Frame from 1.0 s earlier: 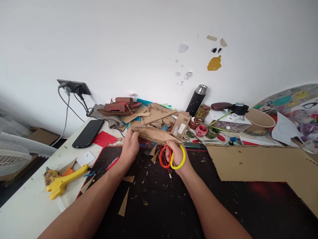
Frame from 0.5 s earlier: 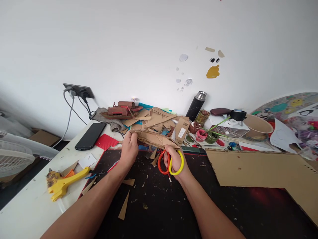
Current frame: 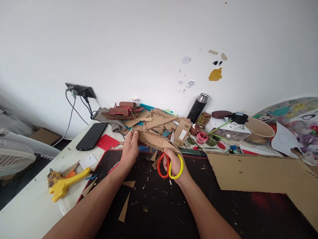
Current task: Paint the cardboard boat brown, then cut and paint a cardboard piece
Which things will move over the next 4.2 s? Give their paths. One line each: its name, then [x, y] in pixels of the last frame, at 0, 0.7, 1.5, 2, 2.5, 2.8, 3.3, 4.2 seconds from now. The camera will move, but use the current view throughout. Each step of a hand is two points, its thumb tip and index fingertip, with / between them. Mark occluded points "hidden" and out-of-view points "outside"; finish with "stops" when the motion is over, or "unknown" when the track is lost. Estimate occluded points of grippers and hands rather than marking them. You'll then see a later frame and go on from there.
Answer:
unpainted cardboard boat hull: [155, 141] [155, 142] [155, 140] [159, 138] [163, 139] [165, 139] [162, 140] [162, 141]
scissors with red and yellow handles: [170, 161] [170, 161] [172, 161] [177, 156] [180, 154] stops
left hand: [137, 131]/[140, 134] [138, 131]/[141, 133] [132, 126]/[141, 129] [140, 129]/[145, 133] [149, 134]/[146, 138] [150, 136]/[149, 129] [145, 132]/[150, 131] [145, 134]/[149, 130]
right hand: [164, 147]/[165, 162] [163, 148]/[165, 162] [164, 145]/[167, 162] [179, 138]/[174, 158] [187, 136]/[178, 155] [188, 136]/[178, 154] [187, 135]/[178, 151] [184, 135]/[176, 148]

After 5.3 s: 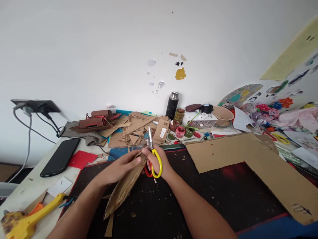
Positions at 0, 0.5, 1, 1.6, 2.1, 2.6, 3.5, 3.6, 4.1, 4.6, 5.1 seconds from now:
unpainted cardboard boat hull: [125, 184] [132, 181] [133, 184] [133, 184] [132, 186] [121, 170] [122, 183] [121, 188] [138, 149] [131, 144] [129, 147]
scissors with red and yellow handles: [152, 154] [153, 153] [154, 153] [154, 153] [154, 153] [155, 157] [163, 172] stops
left hand: [142, 158]/[145, 152] [144, 154]/[146, 148] [146, 157]/[150, 151] [147, 153]/[150, 151] [147, 153]/[150, 151] [125, 138]/[134, 138] [137, 148]/[142, 155] [140, 152]/[145, 160] [137, 159]/[141, 153] [130, 146]/[129, 144] [129, 145]/[128, 142]
right hand: [143, 147]/[145, 152] [143, 148]/[145, 150] [144, 149]/[147, 151] [145, 148]/[147, 151] [144, 147]/[147, 152] [147, 150]/[150, 156] [143, 153]/[146, 152] [136, 151]/[139, 154] [161, 134]/[161, 142] [150, 141]/[149, 142] [147, 145]/[146, 146]

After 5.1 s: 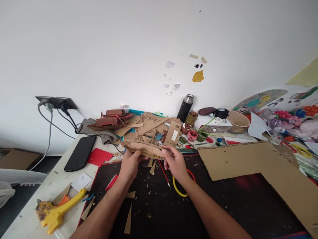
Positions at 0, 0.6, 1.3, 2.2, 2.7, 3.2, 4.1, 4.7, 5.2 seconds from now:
unpainted cardboard boat hull: [145, 149] [143, 148] [145, 149] [146, 153] [147, 154] [146, 154] [145, 154] [141, 151] [140, 154]
right hand: [162, 149]/[160, 149] [160, 152]/[159, 153] [160, 155]/[158, 158] [158, 158]/[157, 163] [157, 158]/[157, 163] [158, 160]/[158, 165] [155, 159]/[157, 166] [146, 162]/[148, 169] [145, 163]/[144, 167]

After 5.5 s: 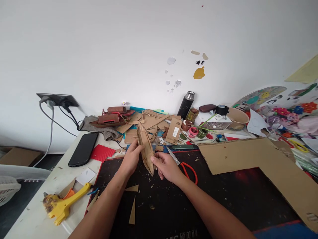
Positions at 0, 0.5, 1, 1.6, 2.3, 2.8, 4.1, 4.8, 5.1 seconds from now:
unpainted cardboard boat hull: [146, 148] [148, 149] [151, 146] [147, 149] [151, 149] [154, 150] [150, 164] [155, 160] [152, 157]
left hand: [146, 145]/[148, 140] [151, 153]/[153, 148] [149, 150]/[150, 151] [145, 149]/[144, 152] [150, 150]/[150, 146] [151, 151]/[150, 144] [142, 147]/[144, 148] [151, 156]/[155, 148] [148, 148]/[149, 155]
right hand: [149, 156]/[150, 161] [152, 157]/[153, 161] [152, 156]/[154, 161] [149, 161]/[154, 166] [151, 163]/[156, 167] [154, 156]/[157, 163] [150, 158]/[153, 163] [154, 154]/[153, 158] [153, 151]/[152, 155]

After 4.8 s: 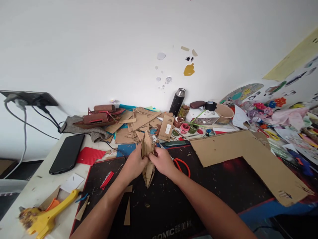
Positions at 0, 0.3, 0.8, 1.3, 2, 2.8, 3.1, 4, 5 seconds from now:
unpainted cardboard boat hull: [148, 158] [145, 156] [149, 152] [151, 150] [148, 158] [139, 140] [143, 141] [134, 137] [140, 148]
left hand: [145, 155]/[148, 146] [141, 147]/[142, 154] [145, 152]/[147, 152] [149, 158]/[151, 151] [142, 150]/[148, 148] [137, 145]/[135, 136] [138, 144]/[136, 142] [126, 136]/[127, 136] [137, 144]/[137, 139]
right hand: [147, 153]/[147, 156] [146, 149]/[145, 153] [149, 147]/[147, 151] [151, 145]/[149, 148] [143, 149]/[144, 154] [152, 147]/[153, 148] [154, 145]/[153, 144] [154, 154]/[151, 155] [149, 151]/[146, 151]

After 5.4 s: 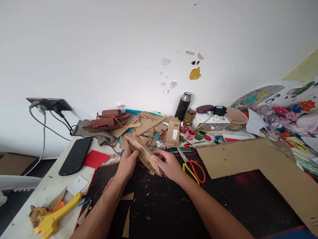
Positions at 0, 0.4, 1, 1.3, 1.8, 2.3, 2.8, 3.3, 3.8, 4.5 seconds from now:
unpainted cardboard boat hull: [143, 154] [141, 157] [146, 158] [148, 159] [144, 164] [146, 165] [147, 165] stops
left hand: [141, 149]/[140, 143] [138, 150]/[138, 148] [142, 153]/[140, 147] [142, 154]/[140, 150] [140, 158]/[138, 149] [142, 158]/[140, 151] [139, 155]/[139, 154] [134, 151]/[135, 156] [134, 150]/[135, 152] [133, 149]/[137, 145]
right hand: [151, 155]/[149, 156] [145, 158]/[146, 162] [152, 158]/[155, 165] [152, 159]/[156, 166] [149, 163]/[151, 168] [151, 165]/[153, 170] [151, 163]/[155, 171] [149, 165]/[155, 172] [149, 165]/[154, 171] [149, 167]/[156, 173]

